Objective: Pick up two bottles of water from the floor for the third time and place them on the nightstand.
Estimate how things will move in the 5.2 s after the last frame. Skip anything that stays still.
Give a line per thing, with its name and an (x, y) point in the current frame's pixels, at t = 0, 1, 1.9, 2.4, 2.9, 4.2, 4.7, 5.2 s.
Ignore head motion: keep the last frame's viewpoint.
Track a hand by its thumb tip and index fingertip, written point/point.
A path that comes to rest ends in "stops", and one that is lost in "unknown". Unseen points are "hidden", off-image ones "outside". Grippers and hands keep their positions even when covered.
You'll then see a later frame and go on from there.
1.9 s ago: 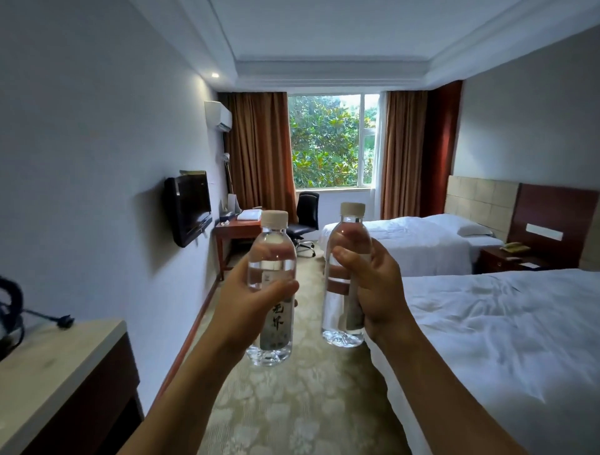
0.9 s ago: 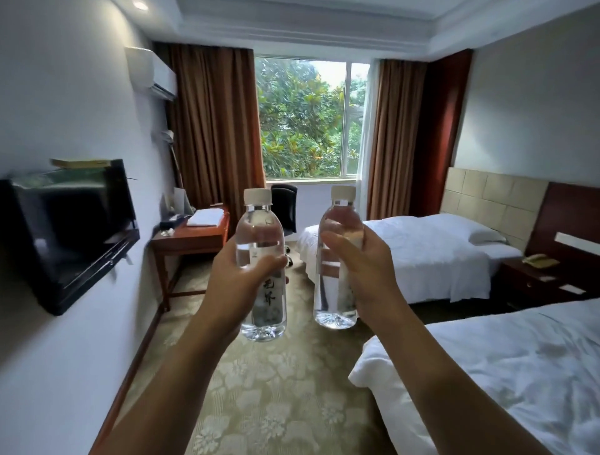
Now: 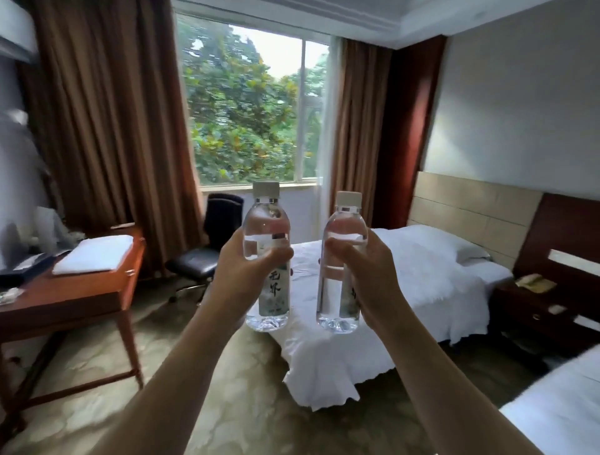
clear water bottle with white cap: (267, 260) (458, 184) (545, 197) (581, 204) (579, 255) (576, 296) stops
clear water bottle with white cap: (342, 265) (498, 199) (582, 205) outside outside (589, 304) stops
left hand: (290, 253)/(283, 236) (466, 183)/(468, 177) (555, 195)/(555, 194) (588, 207)/(587, 201) (582, 260)/(583, 255) (575, 299)/(574, 295) stops
right hand: (322, 240)/(330, 230) (496, 187)/(503, 184) (580, 197)/(585, 195) outside (589, 268)/(599, 268) (575, 303)/(589, 305) stops

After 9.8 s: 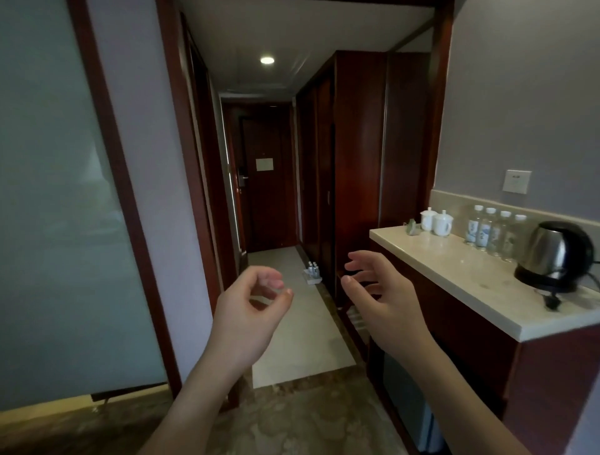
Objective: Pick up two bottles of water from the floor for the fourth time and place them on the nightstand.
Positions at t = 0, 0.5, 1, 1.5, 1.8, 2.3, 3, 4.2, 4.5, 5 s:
clear water bottle with white cap: hidden hidden hidden hidden hidden (284, 189) hidden (310, 265) (311, 229) (305, 160)
clear water bottle with white cap: hidden hidden hidden hidden hidden (285, 190) hidden (317, 267) (316, 231) (309, 162)
left hand: (288, 292)/(285, 281) (284, 218)/(283, 213) (290, 192)/(288, 188) (280, 181)/(279, 179) (272, 185)/(271, 182) (283, 181)/(283, 180) (300, 207)/(300, 207) (310, 261)/(309, 259) (311, 226)/(311, 224) (306, 160)/(307, 158)
right hand: (341, 276)/(345, 256) (321, 205)/(320, 199) (312, 181)/(311, 178) (291, 173)/(290, 171) (281, 177)/(280, 176) (288, 179)/(288, 178) (305, 208)/(304, 208) (310, 260)/(315, 260) (311, 226)/(315, 224) (308, 164)/(310, 159)

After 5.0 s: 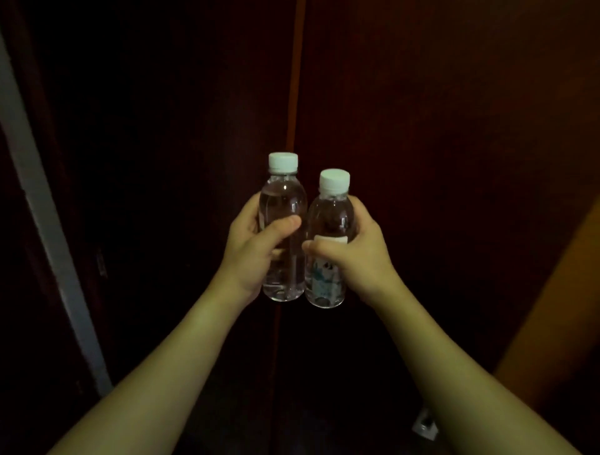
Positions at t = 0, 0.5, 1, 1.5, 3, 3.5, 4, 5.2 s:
clear water bottle with white cap: (282, 230) (548, 239) hidden hidden hidden hidden hidden hidden
clear water bottle with white cap: (329, 241) outside hidden hidden hidden hidden hidden hidden
left hand: (299, 225)/(294, 206) outside unknown
right hand: (308, 252)/(318, 211) outside unknown

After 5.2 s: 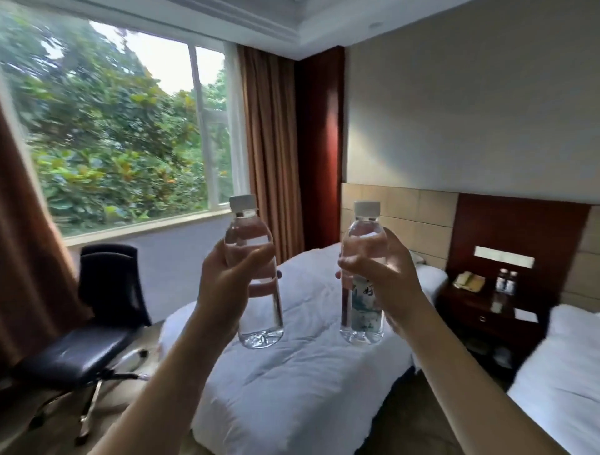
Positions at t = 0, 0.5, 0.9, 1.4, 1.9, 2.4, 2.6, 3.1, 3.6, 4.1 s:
clear water bottle with white cap: (253, 275) (372, 225) (437, 223) (466, 209) (486, 207) (499, 230) (498, 247) (494, 275) stops
clear water bottle with white cap: (364, 276) (422, 236) (491, 234) (514, 214) (521, 210) (532, 239) (531, 260) (524, 284) (525, 289) (528, 293)
left hand: (271, 249)/(265, 237) (384, 213)/(384, 207) (447, 213)/(448, 210) (475, 203)/(467, 200) (491, 202)/(489, 199) (504, 230)/(497, 226) (504, 248)/(497, 243) (499, 277)/(493, 272) stops
right hand: (342, 263)/(350, 240) (410, 226)/(421, 214) (480, 224)/(493, 218) (504, 208)/(515, 205) (512, 206)/(520, 205) (525, 238)/(532, 238) (525, 260)/(531, 257) (517, 286)/(525, 281) (519, 292)/(524, 287) (519, 296)/(522, 293)

